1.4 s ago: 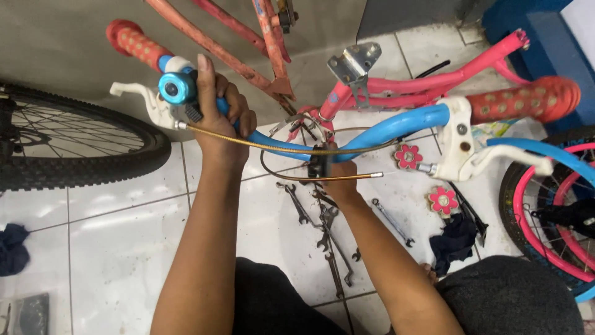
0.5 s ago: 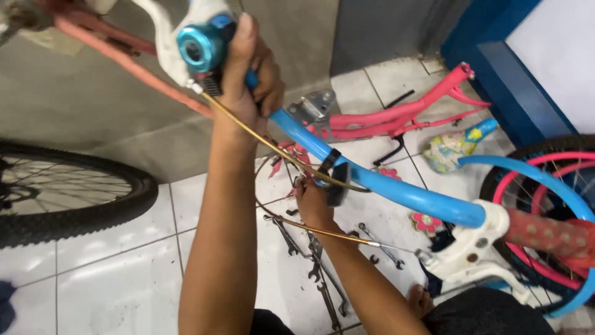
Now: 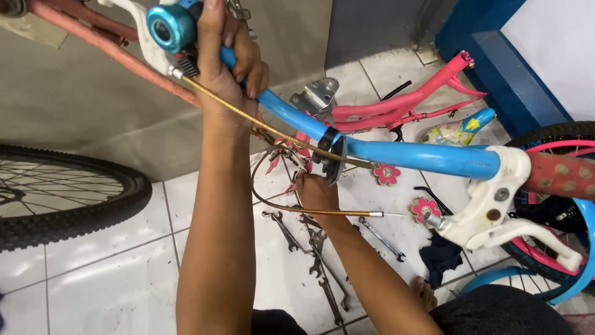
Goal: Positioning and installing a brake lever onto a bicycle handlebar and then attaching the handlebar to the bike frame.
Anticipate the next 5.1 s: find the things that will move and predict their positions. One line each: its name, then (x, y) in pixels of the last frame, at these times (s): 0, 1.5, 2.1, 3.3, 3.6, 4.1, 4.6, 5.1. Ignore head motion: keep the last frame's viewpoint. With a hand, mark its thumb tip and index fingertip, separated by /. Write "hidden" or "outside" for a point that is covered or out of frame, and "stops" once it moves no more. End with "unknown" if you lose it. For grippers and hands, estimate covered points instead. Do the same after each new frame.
blue handlebar with red grips and brake levers: (330, 141) (282, 190) (250, 196) (235, 208) (258, 185) (274, 184) (284, 188) (293, 189)
left hand: (207, 9)/(229, 46) (120, 131)/(169, 142) (124, 178)/(187, 118) (174, 269)/(202, 238) (198, 235)/(207, 222) (216, 213)/(237, 214) (233, 215)/(256, 221) (258, 207)/(282, 230)
right hand: (301, 177)/(305, 190) (400, 177)/(326, 159) (297, 307)/(269, 211) (286, 267)/(270, 239) (303, 238)/(292, 214) (307, 231)/(302, 210) (314, 230)/(311, 209) (321, 231)/(310, 211)

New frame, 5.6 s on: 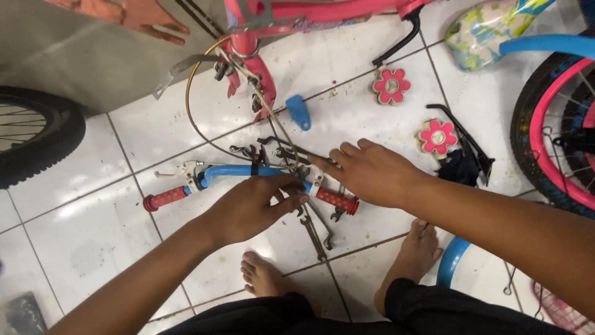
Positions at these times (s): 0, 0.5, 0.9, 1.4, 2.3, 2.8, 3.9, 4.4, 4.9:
left hand: (299, 198)/(300, 191) (281, 112)/(274, 116) (247, 101)/(253, 101) (248, 100)/(252, 99) (246, 81)/(245, 93) (250, 79)/(247, 90) (252, 82)/(253, 87) (252, 80)/(250, 89) (244, 95)/(236, 92)
right hand: (352, 175)/(321, 160) (297, 102)/(286, 93) (287, 107)/(276, 88) (287, 107)/(274, 90) (282, 110)/(278, 107) (276, 126)/(265, 114) (273, 103)/(279, 101) (278, 107)/(285, 109) (278, 116)/(287, 114)

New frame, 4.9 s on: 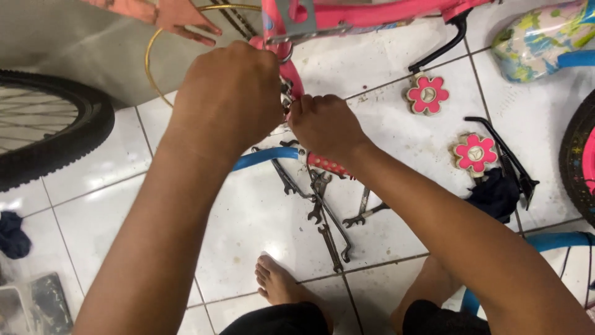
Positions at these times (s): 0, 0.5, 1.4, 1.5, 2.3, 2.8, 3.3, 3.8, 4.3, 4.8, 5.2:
left hand: (258, 90)/(250, 86) (275, 75)/(267, 69) (284, 127)/(286, 122) (278, 106)/(278, 99) (288, 101)/(286, 97) (287, 102)/(287, 103) (289, 109)/(287, 100) (294, 105)/(287, 100) (286, 115)/(270, 91) (280, 212)/(275, 208) (250, 242)/(244, 240)
right hand: (296, 111)/(304, 109) (296, 112)/(305, 111) (288, 105)/(302, 110) (293, 99)/(303, 108) (300, 110)/(304, 111) (297, 114)/(301, 114) (298, 108)/(299, 111) (376, 151)/(367, 142) (394, 178)/(389, 160) (343, 184)/(338, 174) (363, 175)/(342, 154)

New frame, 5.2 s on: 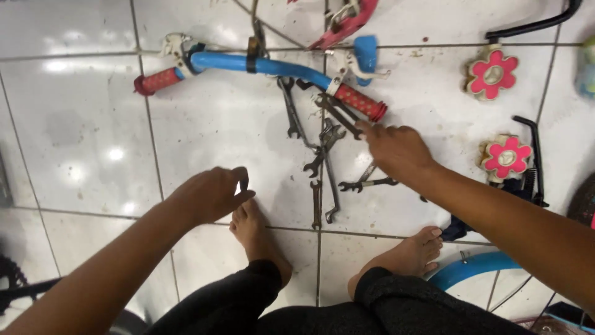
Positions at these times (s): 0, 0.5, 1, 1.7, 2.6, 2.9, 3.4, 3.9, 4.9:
long dark ring wrench: (346, 111) (346, 111) (346, 111) (346, 111) (346, 111) (390, 144) (386, 141) (376, 130) (444, 152)
short dark double open-end wrench: (368, 183) (368, 183) (368, 183) (368, 183) (368, 183) (368, 183) (368, 183) (368, 183) (384, 195)
left hand: (247, 192)/(238, 189) (258, 184)/(255, 177) (279, 180)/(283, 159) (304, 150)/(330, 139) (276, 175)/(314, 157) (283, 166)/(315, 151) (285, 175)/(318, 164) (278, 185)/(309, 166) (300, 190)/(323, 182)
right hand: (379, 152)/(365, 123) (383, 150)/(372, 132) (401, 163)/(387, 146) (427, 191)/(409, 162) (423, 178)/(412, 156) (428, 170)/(421, 152) (400, 183)/(387, 170) (373, 165)/(380, 149) (402, 183)/(394, 162)

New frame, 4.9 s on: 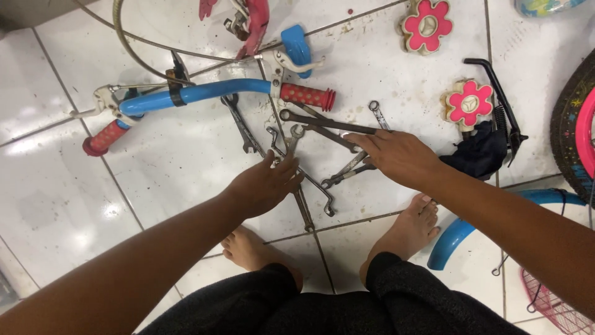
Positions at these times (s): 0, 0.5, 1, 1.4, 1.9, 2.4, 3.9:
pink bicycle frame with fork: (253, 26) (253, 26) (253, 26) (253, 26) (253, 26) outside outside
steel open-end wrench: (351, 165) (355, 159) (330, 122) (322, 41) (303, 22) (274, 47) (276, 68)
left hand: (271, 189)/(293, 174) (264, 189)/(277, 178) (289, 116)/(302, 121) (262, 56)/(221, 15) (251, 26)/(243, 1) (243, 54)/(249, 26) (257, 48)/(250, 17)
right hand: (369, 155)/(356, 135) (376, 159)/(373, 147) (352, 135)/(342, 133) (338, 63)/(330, 45) (327, 51)/(320, 25) (307, 77)/(298, 46) (300, 84)/(283, 70)

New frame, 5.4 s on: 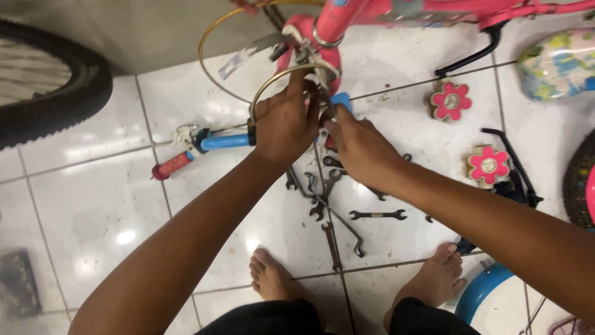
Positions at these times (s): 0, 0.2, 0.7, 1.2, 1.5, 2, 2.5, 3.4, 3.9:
pink bicycle frame with fork: (404, 11) (404, 13) (403, 12) (402, 13) (405, 11) (405, 13) (408, 13) (417, 13) (414, 11)
steel open-end wrench: (329, 108) (329, 111) (333, 104) (326, 103) (324, 94) (332, 112) (329, 108) (335, 114) (329, 106)
left hand: (316, 102)/(306, 69) (310, 103)/(308, 76) (315, 101)/(316, 83) (312, 103)/(314, 87) (313, 103)/(316, 87) (314, 103)/(316, 88) (315, 102)/(317, 88) (323, 102)/(312, 106) (326, 104)/(309, 101)
right hand: (332, 132)/(337, 118) (337, 129)/(338, 118) (349, 124)/(342, 101) (341, 114)/(336, 102) (340, 111)/(338, 116) (334, 120)/(330, 112) (328, 120)/(328, 127) (340, 123)/(341, 133) (333, 121)/(339, 126)

